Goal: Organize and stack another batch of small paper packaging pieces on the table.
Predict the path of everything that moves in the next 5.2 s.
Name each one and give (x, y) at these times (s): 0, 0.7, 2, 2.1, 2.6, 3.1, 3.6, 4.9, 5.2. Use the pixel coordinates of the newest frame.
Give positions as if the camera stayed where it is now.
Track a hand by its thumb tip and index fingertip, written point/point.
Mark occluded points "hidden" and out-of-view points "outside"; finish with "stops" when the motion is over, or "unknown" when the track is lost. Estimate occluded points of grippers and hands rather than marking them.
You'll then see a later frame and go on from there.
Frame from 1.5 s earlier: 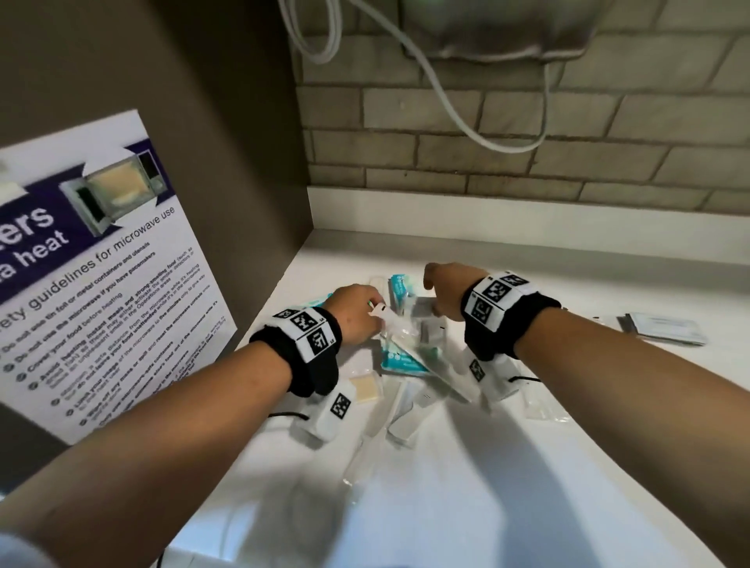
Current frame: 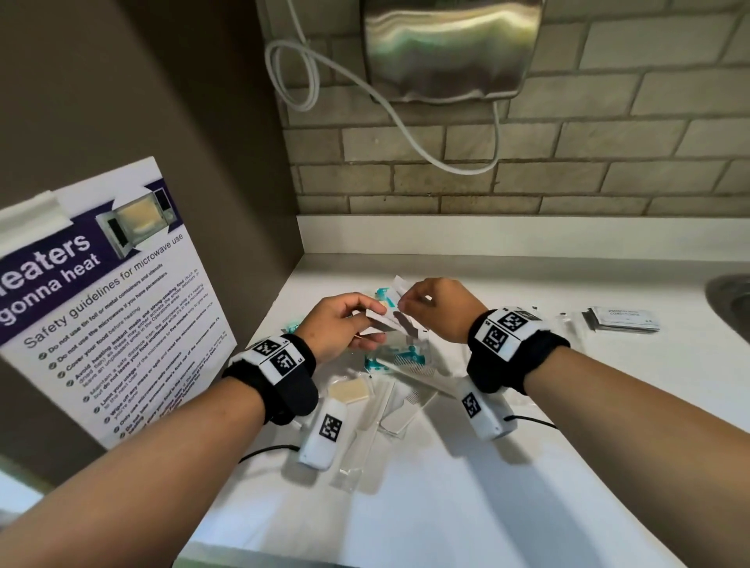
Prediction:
stack of small white paper sachets: (387, 319) (378, 321) (384, 292) (386, 294) (381, 288) (359, 299) (339, 297) (350, 310) (348, 308)
left hand: (367, 321)/(384, 317) (365, 323)/(356, 310) (360, 296)/(370, 285) (361, 287)/(378, 278) (382, 290)/(386, 274) (350, 301)/(355, 284) (332, 299)/(337, 282) (340, 309)/(346, 294) (333, 305)/(344, 289)
right hand: (406, 300)/(405, 311) (409, 317)/(401, 300) (410, 292)/(405, 279) (412, 292)/(400, 282) (389, 286)/(406, 274) (406, 387)/(398, 336) (380, 354)/(372, 334) (400, 395)/(395, 376) (396, 333)/(397, 333)

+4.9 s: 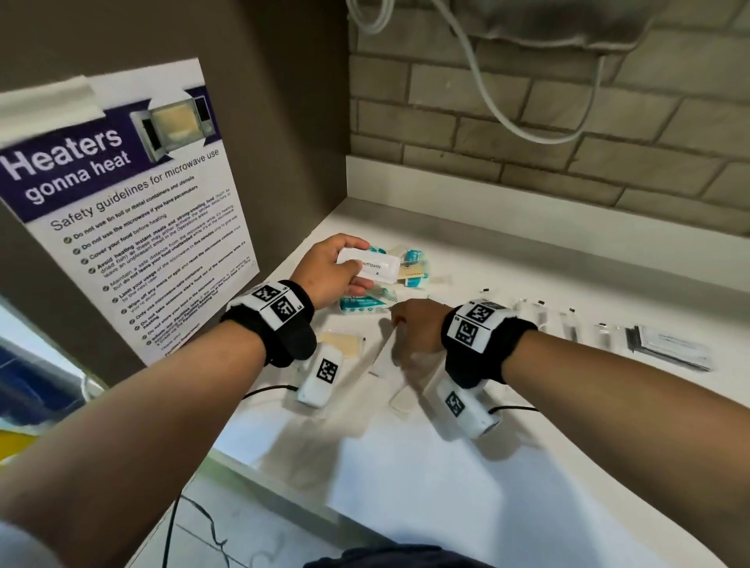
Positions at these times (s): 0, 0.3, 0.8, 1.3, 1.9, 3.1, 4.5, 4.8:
stack of small white paper sachets: (370, 265) (371, 261) (398, 262) (392, 245) (393, 251) (390, 251) (739, 405) (740, 402)
left hand: (360, 262)/(370, 247) (355, 256)/(370, 242) (362, 258)/(383, 251) (370, 244)/(386, 231) (373, 252)/(389, 240) (379, 252)/(388, 243) (676, 408)/(680, 391) (680, 411)/(677, 393)
right hand: (399, 360)/(399, 341) (411, 299)/(410, 300) (405, 281)/(396, 263) (425, 280)/(426, 245) (429, 306)/(426, 310) (392, 270)/(395, 252) (732, 431)/(704, 401) (731, 431)/(702, 404)

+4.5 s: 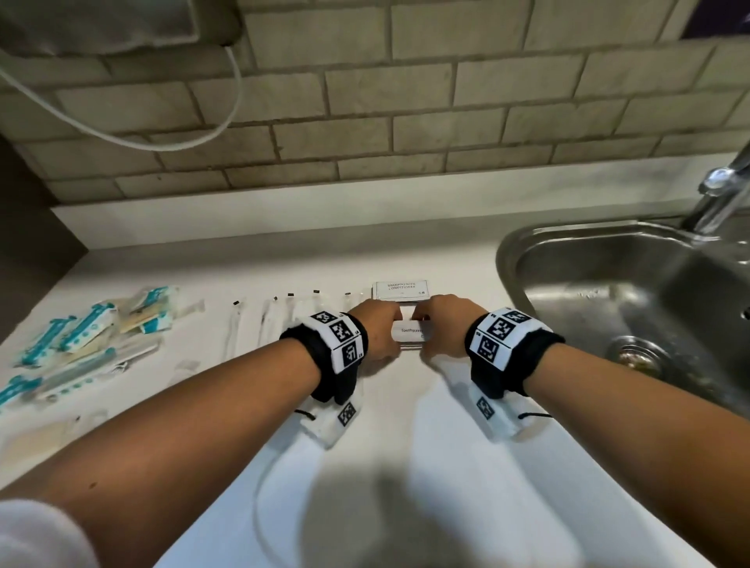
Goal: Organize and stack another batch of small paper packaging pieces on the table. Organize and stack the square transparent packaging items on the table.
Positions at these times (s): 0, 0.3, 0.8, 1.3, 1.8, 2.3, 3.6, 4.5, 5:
bunch of square clear-wrapped beige soaps: (35, 443) (35, 443) (35, 443) (35, 443) (35, 443) (35, 443) (14, 447) (58, 310) (80, 338)
left hand: (396, 349)/(402, 331) (401, 350)/(401, 333) (396, 344)/(397, 321) (398, 342)/(396, 313) (205, 300)/(212, 285) (117, 296)/(128, 291) (28, 289)/(42, 289) (74, 366)/(72, 359) (48, 377)/(46, 366)
right hand: (431, 352)/(415, 333) (433, 351)/(418, 335) (435, 347)/(422, 334) (427, 349)/(415, 323) (274, 341)/(268, 308) (131, 327)/(135, 312) (33, 439)/(42, 430) (70, 310)/(69, 298) (91, 337)/(78, 324)

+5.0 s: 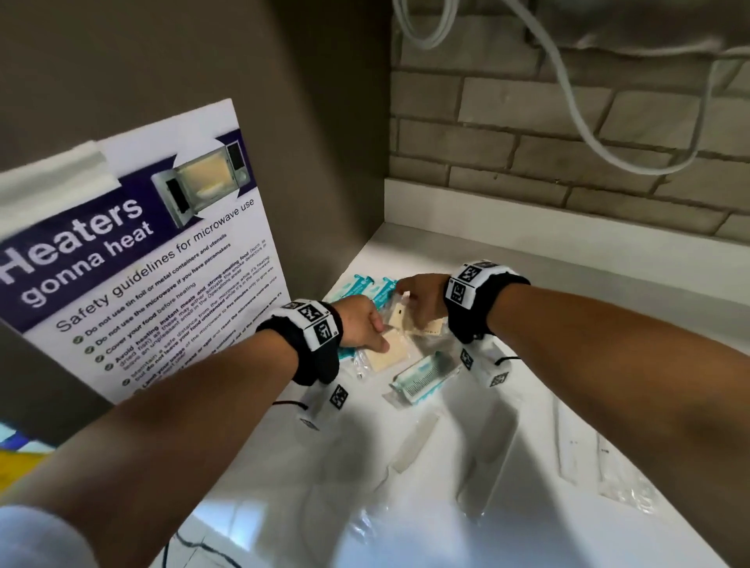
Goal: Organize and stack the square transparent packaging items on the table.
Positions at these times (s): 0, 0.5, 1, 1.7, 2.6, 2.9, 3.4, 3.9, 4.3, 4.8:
bunch of square clear-wrapped beige soaps: (407, 316) (406, 324) (406, 326) (424, 322) (623, 551) outside outside outside outside outside
left hand: (389, 347)/(380, 332) (368, 325)/(369, 319) (365, 284)/(378, 277) (366, 294)/(373, 283) (643, 535)/(629, 528) outside/(675, 560) outside/(679, 534) outside outside outside/(720, 567)
right hand: (422, 321)/(401, 300) (418, 342)/(412, 323) (417, 333)/(418, 324) (436, 323)/(426, 301) (651, 562)/(621, 491) outside/(669, 551) outside outside outside outside/(713, 538)

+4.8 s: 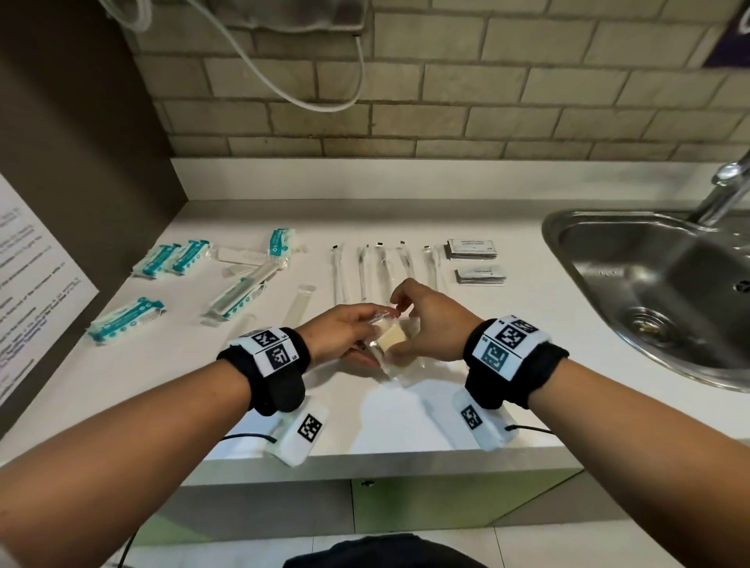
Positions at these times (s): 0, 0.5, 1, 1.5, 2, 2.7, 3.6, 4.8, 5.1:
bunch of square clear-wrapped beige soaps: (393, 340) (389, 350) (386, 354) (392, 358) (385, 359) (387, 354) (409, 342) (506, 303) (505, 303)
left hand: (377, 332)/(397, 317) (392, 341)/(400, 319) (370, 359)/(384, 327) (374, 372)/(378, 346) (375, 370)/(376, 347) (372, 367)/(380, 341) (396, 352)/(400, 312) (498, 308)/(479, 287) (494, 306)/(481, 284)
right hand: (387, 357)/(392, 304) (380, 383)/(394, 327) (398, 372)/(392, 337) (393, 390)/(410, 334) (391, 382)/(393, 345) (392, 377)/(388, 342) (423, 355)/(418, 333) (517, 306)/(523, 308) (519, 306)/(522, 308)

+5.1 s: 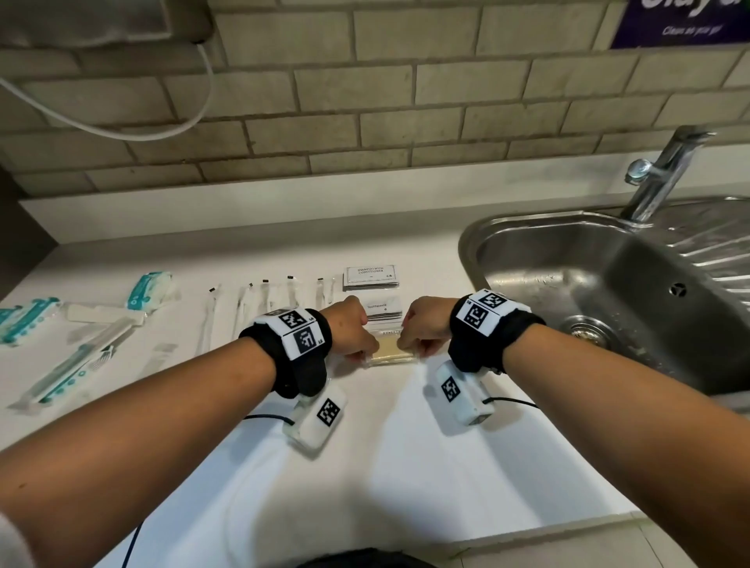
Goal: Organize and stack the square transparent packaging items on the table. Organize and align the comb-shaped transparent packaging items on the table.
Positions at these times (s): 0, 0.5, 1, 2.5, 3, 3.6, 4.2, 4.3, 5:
bunch of clear-wrapped white combs: (23, 446) (23, 446) (23, 446) (23, 446) (0, 460) outside (81, 295) (97, 301) (26, 310)
bunch of long clear comb packets: (157, 358) (157, 358) hidden (107, 347) (112, 344) (99, 314) (155, 277) (165, 281) (147, 286)
left hand: (376, 353)/(364, 326) (374, 347)/(361, 334) (294, 294)/(275, 282) (9, 346)/(0, 340) (35, 454)/(28, 393) outside (100, 319)/(89, 318) (110, 325)/(100, 319) (34, 332)/(19, 329)
right hand: (404, 351)/(407, 354) (399, 351)/(412, 326) (306, 304)/(315, 287) (65, 324)/(68, 319) (97, 357)/(91, 338) (58, 303)/(70, 305) (94, 261)/(137, 256) (96, 275)/(142, 262) (86, 270)/(122, 271)

